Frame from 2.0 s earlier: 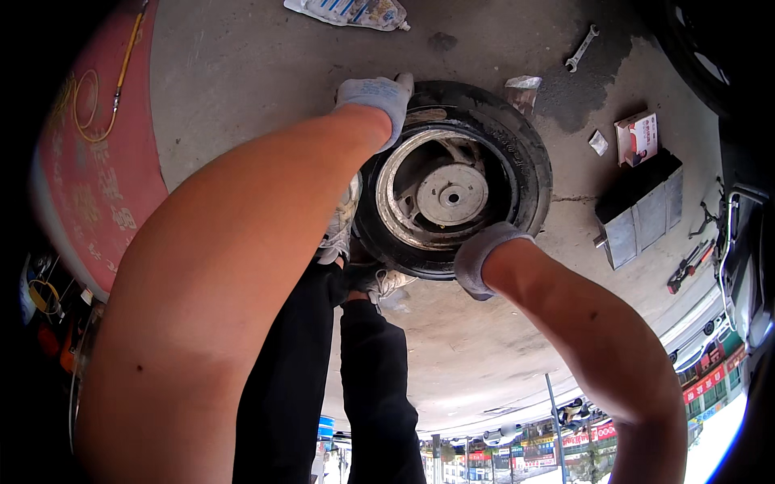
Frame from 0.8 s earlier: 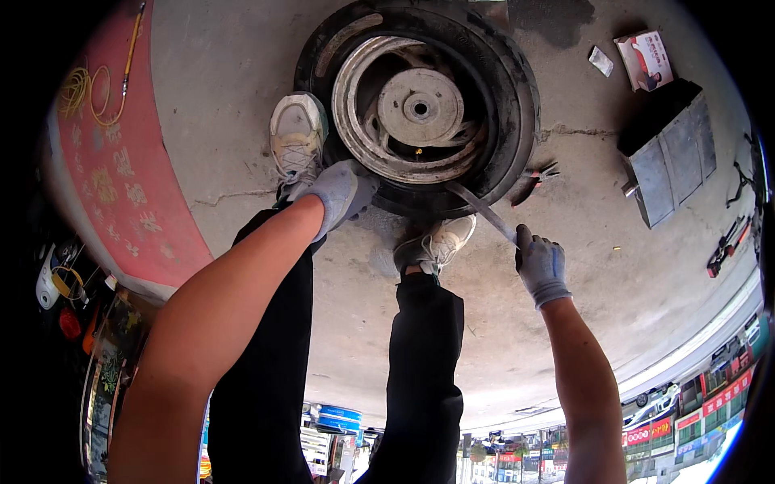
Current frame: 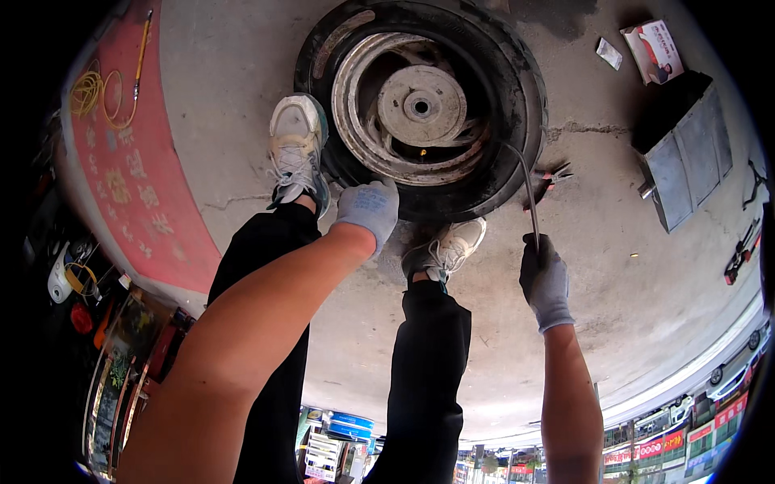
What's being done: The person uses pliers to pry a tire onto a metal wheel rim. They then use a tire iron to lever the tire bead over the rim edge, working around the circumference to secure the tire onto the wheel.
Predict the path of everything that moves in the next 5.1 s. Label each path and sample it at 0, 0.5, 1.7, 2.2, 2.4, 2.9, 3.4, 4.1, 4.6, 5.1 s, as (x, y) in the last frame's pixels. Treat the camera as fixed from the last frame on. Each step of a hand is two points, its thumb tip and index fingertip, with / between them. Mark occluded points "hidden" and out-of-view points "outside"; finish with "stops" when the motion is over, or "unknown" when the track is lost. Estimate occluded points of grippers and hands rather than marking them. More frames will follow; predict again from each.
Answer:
black tire on silver metal rim: (420, 108) (420, 108) (414, 110) (444, 111) (445, 127) (424, 140) (417, 140) (416, 137) (413, 138) (420, 133)
curved steel tire iron: (532, 200) (562, 221) outside outside (590, 41) (527, 226) (328, 22) (346, 39) (651, 156) (576, 176)
left hand: (380, 203)/(380, 189) (485, 214)/(496, 212) (327, 166)/(335, 173) (339, 157)/(349, 154) (318, 109)/(319, 111) (386, 28)/(375, 17) (322, 67)/(334, 64) (324, 68)/(329, 67) (349, 63)/(339, 64) (342, 50)/(341, 48)
right hand: (530, 247)/(530, 240) (523, 273)/(514, 267) (533, 35)/(528, 25) (494, 1)/outside (565, 95)/(558, 92) (491, 230)/(482, 226) (356, 64)/(358, 52) (390, 69)/(385, 53) (617, 183)/(612, 178) (538, 181)/(524, 176)

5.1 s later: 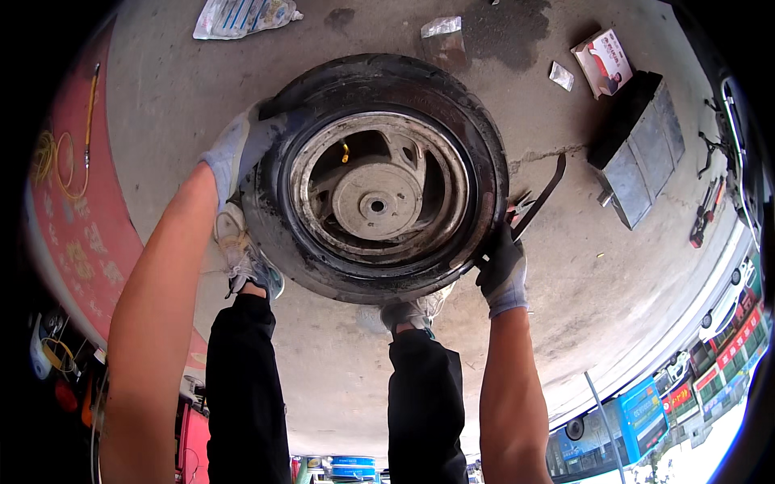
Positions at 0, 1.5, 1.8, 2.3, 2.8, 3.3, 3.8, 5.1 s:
black tire on silver metal rim: (377, 189) (371, 174) (372, 177) (373, 172) (374, 174) (372, 178) (374, 171) (366, 183)
curved steel tire iron: (536, 206) (500, 141) (489, 161) (319, 219) (253, 242) (270, 216) (278, 246) (381, 160)
left hand: (292, 115)/(288, 109) (361, 98)/(334, 72) (360, 96)/(330, 66) (365, 96)/(332, 66) (363, 99)/(337, 67) (330, 107)/(318, 76) (324, 120)/(297, 98) (307, 121)/(284, 104)
right hand: (500, 219)/(486, 215) (539, 207)/(528, 180) (502, 187)/(492, 161) (349, 252)/(322, 240) (193, 269)/(211, 270) (205, 253)/(214, 259) (258, 273)/(263, 282) (448, 198)/(426, 188)

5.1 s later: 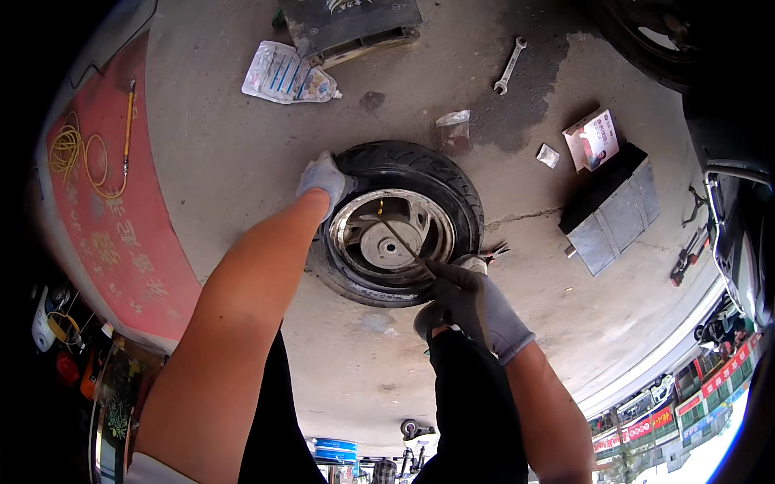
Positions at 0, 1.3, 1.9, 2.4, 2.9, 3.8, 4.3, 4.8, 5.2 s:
black tire on silver metal rim: (392, 232) (409, 232) (400, 235) (397, 233) (401, 230) (414, 229) stops
curved steel tire iron: (407, 247) (346, 275) (395, 281) (358, 284) (334, 303) (399, 298) (337, 245) (342, 238) (398, 275)
left hand: (353, 180)/(333, 158) (364, 189)/(341, 159) (333, 212)/(328, 207) (317, 216)/(318, 209) (311, 214)/(315, 214) (342, 210)/(324, 197) (355, 222)/(331, 211) (347, 221)/(333, 216) (328, 222)/(327, 218)
right hand: (441, 279)/(431, 265) (305, 287)/(308, 291) (415, 311)/(415, 293) (391, 317)/(395, 314) (317, 326)/(342, 316) (375, 329)/(381, 332) (358, 289)/(366, 267) (360, 279)/(366, 250) (436, 291)/(430, 286)

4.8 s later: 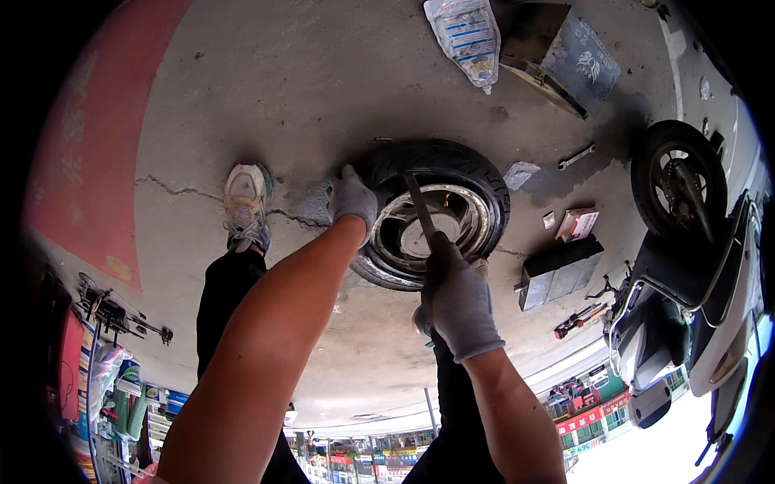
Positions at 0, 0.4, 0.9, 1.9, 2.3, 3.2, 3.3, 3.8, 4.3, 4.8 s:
black tire on silver metal rim: (431, 221) (421, 219) (416, 220) (424, 220) (421, 218) (427, 223) (428, 221) (432, 221) (426, 221) (413, 221)
curved steel tire iron: (423, 214) (428, 265) (377, 263) (394, 263) (354, 283) (352, 294) (352, 287) (394, 285) (417, 261) (407, 223)
left hand: (375, 185)/(354, 171) (342, 174)/(337, 167) (348, 176)/(340, 164) (366, 200)/(347, 177) (357, 202)/(342, 183) (353, 206)/(335, 187) (348, 205)/(336, 186) (350, 201)/(339, 184) (354, 202)/(337, 180) (345, 201)/(339, 178)
right hand: (438, 265)/(443, 237) (467, 291)/(457, 284) (415, 304)/(414, 303) (411, 290)/(404, 289) (329, 320)/(355, 298) (323, 318)/(330, 317) (324, 315)/(327, 316) (358, 290)/(355, 301) (422, 324)/(435, 290) (443, 253)/(442, 242)

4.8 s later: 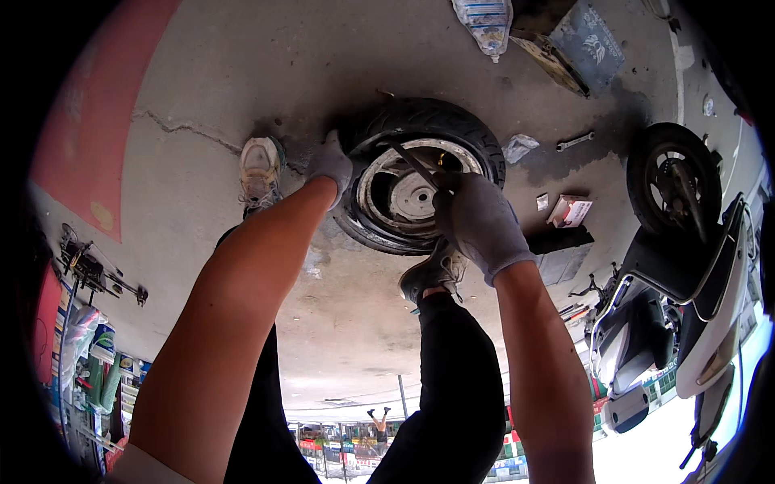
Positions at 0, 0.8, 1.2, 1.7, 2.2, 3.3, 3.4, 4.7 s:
black tire on silver metal rim: (419, 183) (431, 179) (417, 180) (444, 184) (417, 179) (423, 181) (421, 182) (436, 181)
curved steel tire iron: (418, 167) (407, 225) (358, 251) (358, 256) (405, 218) (407, 249) (404, 253) (429, 215)
left hand: (353, 152)/(350, 130) (365, 152)/(346, 126) (353, 151)/(339, 127) (363, 157)/(352, 130) (347, 157)/(344, 130) (346, 149)/(334, 127) (344, 148)/(332, 127) (352, 143)/(346, 133)
right hand: (452, 201)/(451, 193) (430, 257)/(425, 257) (333, 290)/(365, 268) (332, 276)/(329, 279) (440, 237)/(439, 239) (430, 269)/(433, 262) (427, 275)/(429, 268) (459, 215)/(462, 224)

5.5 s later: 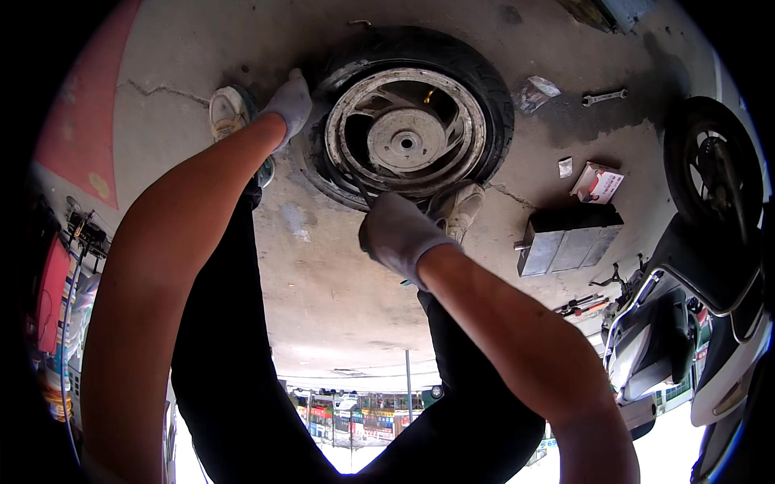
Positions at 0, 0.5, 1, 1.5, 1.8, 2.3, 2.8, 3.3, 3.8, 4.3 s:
black tire on silver metal rim: (406, 127) (420, 122) (429, 122) (414, 126) (415, 127) (421, 124) (412, 126) (427, 126) (418, 119) (411, 130)
curved steel tire iron: (360, 184) (341, 217) (417, 151) (427, 152) (427, 177) (413, 156) (399, 195) (396, 222) (365, 224) (451, 249)
left hand: (309, 68)/(313, 82) (321, 81)/(306, 75) (337, 131)/(318, 99) (325, 115)/(309, 95) (320, 113)/(308, 96) (322, 119)/(309, 97) (317, 114)/(306, 106) (308, 105)/(313, 102) (314, 109)/(302, 102) (306, 177)/(306, 150)
right hand: (395, 234)/(399, 220) (312, 246)/(327, 240) (454, 172)/(468, 184) (475, 166)/(488, 160) (471, 186)/(489, 187) (438, 136)/(461, 126) (439, 218)/(445, 213) (405, 269)/(413, 266) (335, 247)/(336, 249) (406, 231)/(403, 226)

